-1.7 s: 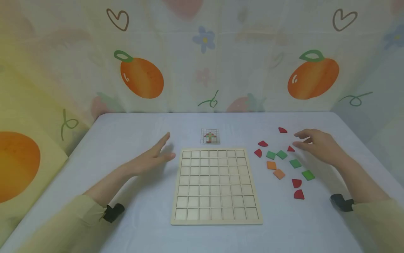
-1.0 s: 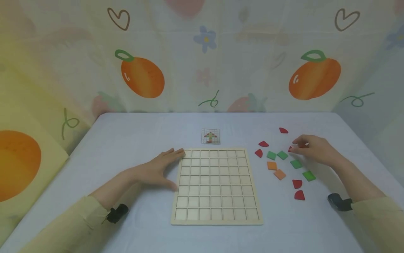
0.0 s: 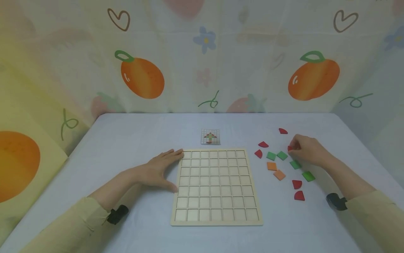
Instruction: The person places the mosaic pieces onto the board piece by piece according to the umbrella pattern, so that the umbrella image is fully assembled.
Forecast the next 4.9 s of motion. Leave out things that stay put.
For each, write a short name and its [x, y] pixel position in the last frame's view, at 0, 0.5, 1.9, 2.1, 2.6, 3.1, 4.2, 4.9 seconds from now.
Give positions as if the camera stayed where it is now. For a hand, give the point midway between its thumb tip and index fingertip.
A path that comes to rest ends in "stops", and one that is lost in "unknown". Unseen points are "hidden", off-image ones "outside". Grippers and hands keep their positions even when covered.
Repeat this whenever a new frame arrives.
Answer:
red triangle tile: [290, 148] [289, 145] [223, 145] [220, 146] [216, 155] [214, 161] stops
right hand: [285, 151] [283, 145] [219, 143] [217, 145] [212, 153] [211, 159] stops

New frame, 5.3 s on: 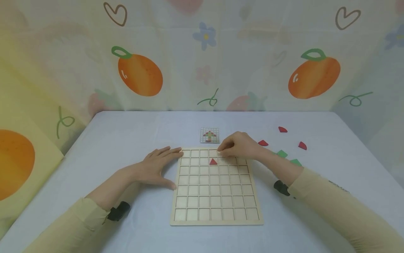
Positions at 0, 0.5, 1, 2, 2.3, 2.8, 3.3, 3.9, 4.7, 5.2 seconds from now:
red quarter-circle tile: [302, 145] [302, 145] [302, 145] [303, 146] [303, 146] [302, 141] [298, 141] [268, 136] [234, 153] [226, 162]
right hand: [216, 153] [244, 134] [274, 127] [296, 145] [296, 146] [296, 144] [292, 139] [261, 135] [229, 152] [220, 160]

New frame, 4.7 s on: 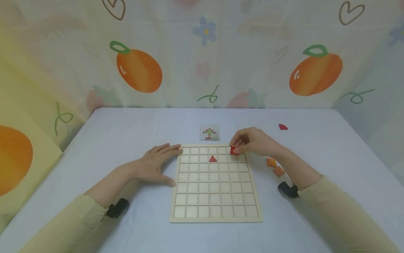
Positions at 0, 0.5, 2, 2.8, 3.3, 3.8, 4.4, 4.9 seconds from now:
red quarter-circle tile: [234, 150] [226, 159] [224, 167] stops
right hand: [229, 149] [220, 157] [218, 165] [219, 159] [235, 137] [266, 121] [278, 120] [277, 126]

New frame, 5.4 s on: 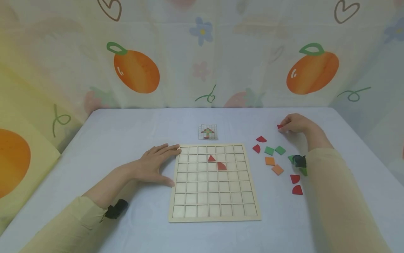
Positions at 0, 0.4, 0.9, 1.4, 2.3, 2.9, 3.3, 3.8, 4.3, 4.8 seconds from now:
red quarter-circle tile: [280, 126] [281, 126] [281, 121] [264, 121] [236, 151] [233, 167] [234, 173] stops
right hand: [277, 129] [278, 129] [275, 123] [258, 122] [231, 150] [230, 166] [229, 169] stops

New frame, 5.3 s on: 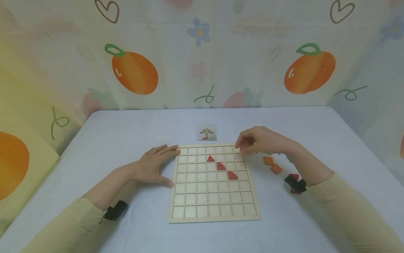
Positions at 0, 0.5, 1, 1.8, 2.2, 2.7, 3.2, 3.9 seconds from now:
green square tile: [279, 149] [279, 149] [279, 149] [279, 149] [280, 149] [282, 145] [279, 141] [255, 140]
right hand: [236, 151] [260, 137] [276, 143] [274, 149] [276, 149] [278, 147] [270, 140] [250, 139]

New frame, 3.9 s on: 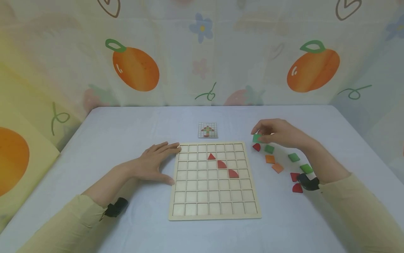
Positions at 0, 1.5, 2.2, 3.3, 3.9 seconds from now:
green square tile: [257, 138] [214, 162] [212, 164] stops
right hand: [252, 138] [209, 160] [208, 162] [208, 159] [224, 142]

